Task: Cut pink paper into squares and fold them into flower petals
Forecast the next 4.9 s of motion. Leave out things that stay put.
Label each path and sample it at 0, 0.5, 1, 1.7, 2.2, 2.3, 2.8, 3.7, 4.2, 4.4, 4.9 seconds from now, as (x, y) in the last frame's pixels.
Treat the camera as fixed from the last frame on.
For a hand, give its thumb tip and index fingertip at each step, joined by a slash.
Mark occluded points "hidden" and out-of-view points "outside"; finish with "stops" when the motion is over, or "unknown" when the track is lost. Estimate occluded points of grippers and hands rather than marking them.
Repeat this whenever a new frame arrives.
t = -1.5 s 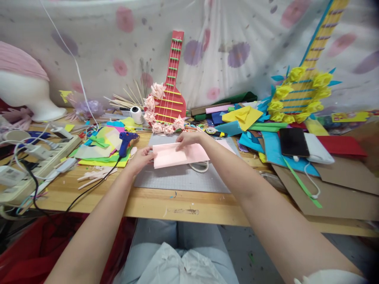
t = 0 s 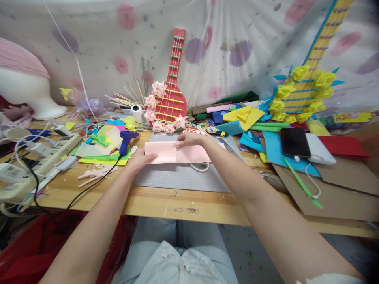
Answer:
folded pink paper: (176, 152) (176, 153) (181, 147) (179, 145) (168, 134) (170, 133) (178, 139) stops
white-handled scissors: (200, 166) (200, 166) (200, 166) (216, 163) (204, 152) (202, 156) (212, 134) (199, 151) stops
left hand: (160, 156)/(157, 150) (149, 158)/(147, 152) (164, 154)/(161, 149) (156, 150)/(154, 144) (147, 138)/(144, 134) (151, 136)/(148, 132) (166, 149)/(162, 145) stops
right hand: (178, 148)/(180, 147) (191, 151)/(190, 147) (197, 154)/(195, 150) (218, 169)/(215, 165) (201, 158)/(198, 161) (199, 163)/(199, 166) (205, 139)/(210, 142) (192, 146)/(191, 163) (190, 149)/(194, 167) (190, 146)/(192, 163) (190, 149)/(192, 164)

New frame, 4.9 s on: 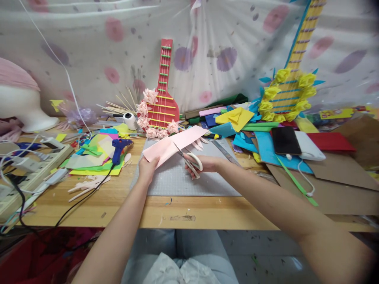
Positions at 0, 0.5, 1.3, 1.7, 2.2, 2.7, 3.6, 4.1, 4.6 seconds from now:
folded pink paper: (171, 145) (170, 146) (167, 145) (164, 145) (159, 147) (156, 147) (155, 147) (155, 147) (151, 147)
white-handled scissors: (188, 159) (187, 158) (189, 159) (189, 159) (185, 158) (182, 153) stops
left hand: (161, 157)/(155, 152) (160, 157)/(154, 152) (159, 156)/(156, 150) (157, 156)/(155, 152) (156, 156)/(155, 151) (155, 156)/(153, 150) (152, 156)/(151, 152) (153, 157)/(153, 153) (150, 154)/(148, 149)
right hand: (183, 154)/(186, 170) (182, 155)/(186, 169) (180, 159)/(188, 168) (182, 158)/(188, 168) (180, 151)/(183, 168) (176, 148)/(179, 162) (175, 149)/(177, 164) (170, 147)/(175, 158) (171, 156)/(179, 160)

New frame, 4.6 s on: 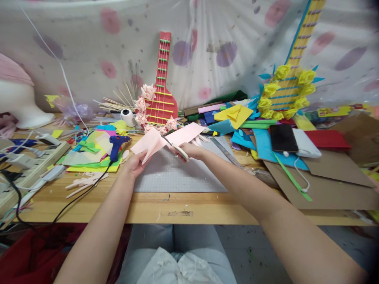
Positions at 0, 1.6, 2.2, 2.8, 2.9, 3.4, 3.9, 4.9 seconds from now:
folded pink paper: (149, 144) (156, 155) (163, 154) (157, 150) (157, 150) (163, 142) (162, 143) (138, 147)
white-handled scissors: (178, 150) (181, 166) (181, 166) (181, 166) (181, 166) (181, 166) (181, 166) hidden
long pink paper strip: (185, 134) hidden (253, 124) stops
left hand: (148, 151)/(146, 146) (154, 159)/(153, 153) (157, 145)/(159, 144) (157, 148)/(156, 147) (157, 147)/(157, 147) (165, 143)/(163, 139) (162, 142)/(162, 142) (136, 150)/(140, 145)

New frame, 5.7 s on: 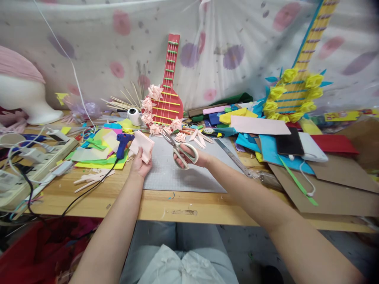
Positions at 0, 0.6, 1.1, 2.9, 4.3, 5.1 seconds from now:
folded pink paper: (143, 145) (163, 153) (164, 154) (165, 152) (169, 148) (181, 152)
white-handled scissors: (180, 150) (180, 142) (180, 143) hidden (183, 136) (196, 141)
left hand: (141, 147)/(145, 143) (163, 153)/(164, 151) (164, 154)/(164, 153) (162, 152)/(164, 148) unknown
right hand: (179, 145)/(176, 160) (169, 148)/(176, 146) (173, 151)/(176, 146) unknown

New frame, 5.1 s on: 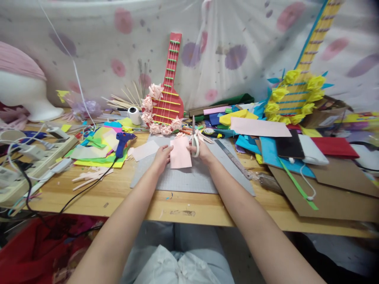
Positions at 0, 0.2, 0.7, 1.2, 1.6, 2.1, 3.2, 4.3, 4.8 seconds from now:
folded pink paper: (181, 152) (181, 152) (183, 154) (181, 153) (175, 149) (171, 148) (154, 144) stops
white-handled scissors: (195, 141) (196, 143) (198, 145) (200, 145) (201, 145) (260, 130) (189, 155) stops
small pink paper sheet: hidden hidden hidden hidden (187, 153) (250, 124) stops
left hand: (174, 146)/(171, 145) (176, 154)/(171, 150) (177, 156)/(176, 147) (175, 155)/(177, 151) (170, 153)/(171, 147) (168, 154)/(166, 146) (154, 151)/(148, 147) stops
right hand: (186, 148)/(190, 143) (187, 148)/(191, 145) (188, 149)/(193, 147) (190, 149)/(195, 146) (193, 148)/(199, 145) (250, 125)/(251, 125) (189, 147)/(184, 168) stops

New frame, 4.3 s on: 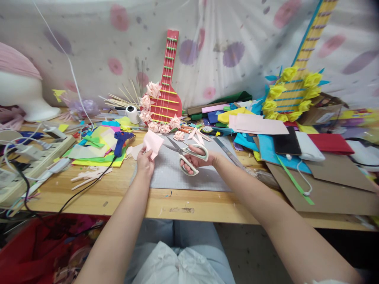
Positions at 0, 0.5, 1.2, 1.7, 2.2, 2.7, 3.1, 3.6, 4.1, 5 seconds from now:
folded pink paper: (153, 144) (153, 144) (153, 144) (153, 144) (155, 144) (158, 145) (160, 146) (160, 146) (162, 147) (164, 148)
left hand: (153, 150)/(146, 146) (153, 150)/(146, 146) (152, 150)/(146, 146) (152, 150)/(146, 146) (157, 150)/(145, 142) (161, 148)/(158, 144) (162, 148)/(159, 143) (162, 149)/(160, 143) (163, 150)/(161, 144) (166, 152)/(164, 147)
right hand: (187, 144)/(183, 166) (187, 143)/(183, 165) (187, 144)/(183, 166) (187, 144)/(182, 165) (186, 144)/(176, 162) (191, 143)/(181, 161) (193, 145)/(188, 161) (191, 147)/(187, 162) (187, 142)/(183, 159) (186, 140)/(180, 159)

